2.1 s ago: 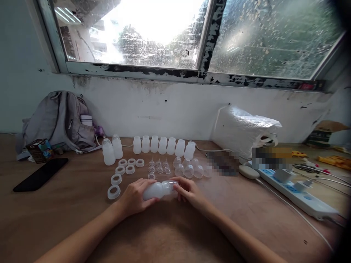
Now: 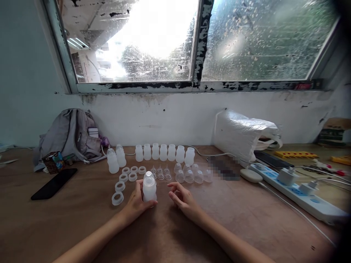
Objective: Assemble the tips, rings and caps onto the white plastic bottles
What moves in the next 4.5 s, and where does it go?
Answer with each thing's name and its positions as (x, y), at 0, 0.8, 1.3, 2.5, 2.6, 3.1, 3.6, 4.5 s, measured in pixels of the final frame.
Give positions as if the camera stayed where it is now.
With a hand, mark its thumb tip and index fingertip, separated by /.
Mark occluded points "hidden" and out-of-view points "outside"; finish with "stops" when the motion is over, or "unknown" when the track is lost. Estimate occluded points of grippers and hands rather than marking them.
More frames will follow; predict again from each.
white bottle with clear cap: (149, 188) (139, 159) (130, 153) stops
white screw ring: (117, 198) (117, 198) (117, 198) hidden hidden (121, 197) (129, 197) (158, 187)
clear silicone bottle tip: (153, 182) (153, 182) (153, 182) (153, 182) (153, 182) (155, 185) (163, 185) (161, 186)
left hand: (155, 202)/(148, 185) (141, 150)/(139, 145) (134, 144)/(130, 139) (135, 199)/(138, 195) (135, 198)/(138, 194) (122, 202)/(128, 198) (131, 199)/(135, 194) (159, 181)/(163, 182)
right hand: (170, 192)/(168, 188) (170, 192)/(168, 189) (170, 192)/(168, 189) (165, 191)/(162, 189) (160, 187)/(157, 183) (159, 186)/(158, 183) (165, 186)/(167, 184) (166, 188)/(163, 183)

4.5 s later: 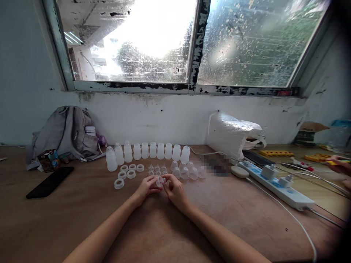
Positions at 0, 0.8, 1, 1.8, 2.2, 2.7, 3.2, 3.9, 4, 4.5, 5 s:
white screw ring: (157, 183) (161, 184) (161, 184) (164, 181) (165, 183) (164, 183) (165, 184) (159, 186) (157, 184) (146, 176) (157, 185)
clear silicone bottle tip: (160, 181) (162, 182) (161, 184) (164, 181) (165, 183) (165, 183) (165, 184) (161, 185) (161, 183) (148, 176) (161, 186)
left hand: (158, 177)/(161, 178) (159, 177)/(162, 177) (159, 177)/(163, 178) (164, 184)/(166, 180) (165, 190)/(165, 181) (164, 190)/(165, 182) (162, 190)/(165, 181) (157, 178)/(160, 177) (161, 183)/(161, 179) (148, 175)/(148, 170) (160, 188)/(160, 182)
right hand: (165, 183)/(162, 178) (166, 180)/(166, 177) (163, 182)/(164, 177) (166, 182)/(166, 181) (166, 183)/(167, 181) (166, 182)/(167, 181) (165, 181)/(166, 181) (163, 181)/(163, 183) (163, 182)/(163, 185) (170, 177)/(169, 175) (164, 186)/(165, 190)

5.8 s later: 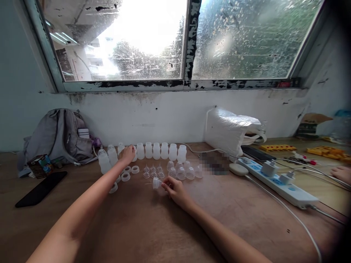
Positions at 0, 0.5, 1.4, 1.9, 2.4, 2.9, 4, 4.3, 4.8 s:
white plastic bottle: (133, 153) (143, 185) (145, 189) (146, 191) (147, 192) (148, 195) (142, 188) stops
white screw ring: (156, 183) (157, 182) (156, 185) (155, 188) (157, 191) (154, 189) (149, 179) (150, 184) (150, 183)
clear silicone bottle tip: (161, 183) (161, 182) (161, 183) (160, 187) (161, 189) (158, 187) (153, 175) (153, 180) (154, 180)
clear dome cap: (172, 173) (172, 173) (172, 173) (172, 173) (172, 173) (172, 173) (170, 175) (170, 175) (154, 179)
left hand: (135, 150)/(134, 150) (141, 177)/(143, 176) (150, 192)/(148, 182) (153, 195)/(149, 184) (155, 201)/(152, 186) (157, 201)/(151, 188) (152, 194)/(145, 180) (147, 193)/(144, 182) (147, 193)/(144, 180)
right hand: (162, 184)/(164, 187) (163, 182)/(164, 185) (164, 184)/(164, 183) (162, 186)/(165, 191) (161, 187)/(169, 195) (157, 193)/(154, 181) (149, 168)/(147, 157) (172, 171)/(170, 166) (160, 176)/(158, 169)

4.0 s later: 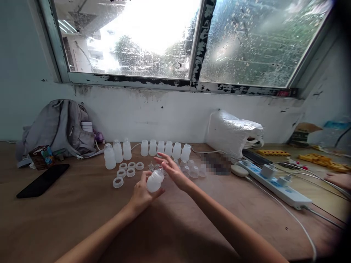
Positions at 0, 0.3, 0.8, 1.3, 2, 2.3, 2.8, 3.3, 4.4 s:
white plastic bottle: (154, 183) (152, 184) (152, 183) (154, 185) (158, 197) (159, 197) (161, 194) (156, 184) (143, 150)
white screw ring: (159, 175) (158, 180) (158, 179) (162, 182) (167, 196) (168, 196) (169, 192) (157, 173) (141, 140)
clear silicone bottle tip: (162, 172) (162, 176) (162, 177) (167, 180) (174, 195) (174, 195) (176, 189) (159, 167) hidden
clear dome cap: (176, 172) (176, 173) (164, 175) (168, 180) (173, 196) (174, 196) (175, 190) (158, 169) (141, 137)
left hand: (162, 189)/(154, 176) (155, 189)/(152, 177) (155, 189)/(152, 176) (157, 192)/(156, 178) (162, 205)/(164, 187) (161, 204)/(164, 188) (167, 204)/(165, 184) (158, 191)/(156, 178) (145, 139)/(141, 135)
right hand: (161, 164)/(157, 153) (178, 169)/(176, 164) (170, 172)/(167, 166) (173, 170)/(167, 176) (169, 175)/(160, 182) (169, 176)/(160, 182) (177, 165)/(165, 173) (177, 164)/(170, 171) (170, 169)/(165, 179)

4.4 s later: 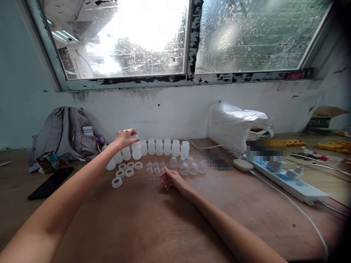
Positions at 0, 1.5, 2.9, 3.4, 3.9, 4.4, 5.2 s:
white screw ring: (129, 172) (129, 173) (154, 184) (159, 185) (158, 181) (160, 184) (149, 181)
clear silicone bottle tip: hidden (163, 171) (158, 183) (160, 184) (159, 180) (161, 183) (154, 180)
left hand: (140, 139)/(136, 135) (139, 173)/(138, 172) (154, 177)/(158, 176) (159, 183)/(162, 179) (157, 186)/(160, 179) (158, 189)/(162, 181) (150, 178)/(153, 177)
right hand: (165, 167)/(161, 177) (162, 178)/(161, 172) (161, 183)/(160, 181) (161, 183)/(162, 184) (161, 181)/(165, 185) (162, 182)/(165, 186) (155, 182)/(155, 183)

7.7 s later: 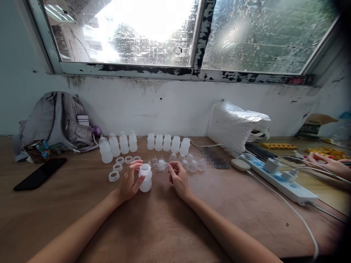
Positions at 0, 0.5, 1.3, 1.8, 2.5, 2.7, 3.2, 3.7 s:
white plastic bottle: (145, 178) (145, 173) (146, 179) (144, 180) (147, 181) (146, 180) (149, 186) (156, 187)
white screw ring: (161, 165) (163, 166) (158, 175) (158, 176) (159, 176) (160, 175) (162, 176) (165, 177)
clear silicone bottle tip: (166, 165) (167, 166) (163, 173) (163, 174) (163, 174) (163, 173) (167, 172) (170, 176)
left hand: (143, 177)/(143, 166) (148, 180)/(146, 164) (149, 187)/(151, 173) (150, 185)/(151, 173) (151, 187)/(152, 173) (152, 184)/(152, 173) (156, 184)/(157, 178) (162, 198)/(163, 178)
right hand: (169, 165)/(169, 167) (171, 165)/(171, 165) (166, 169)/(168, 173) (165, 169)/(169, 177) (163, 170)/(161, 173) (164, 169)/(161, 171) (162, 171)/(160, 168) (160, 173)/(159, 173)

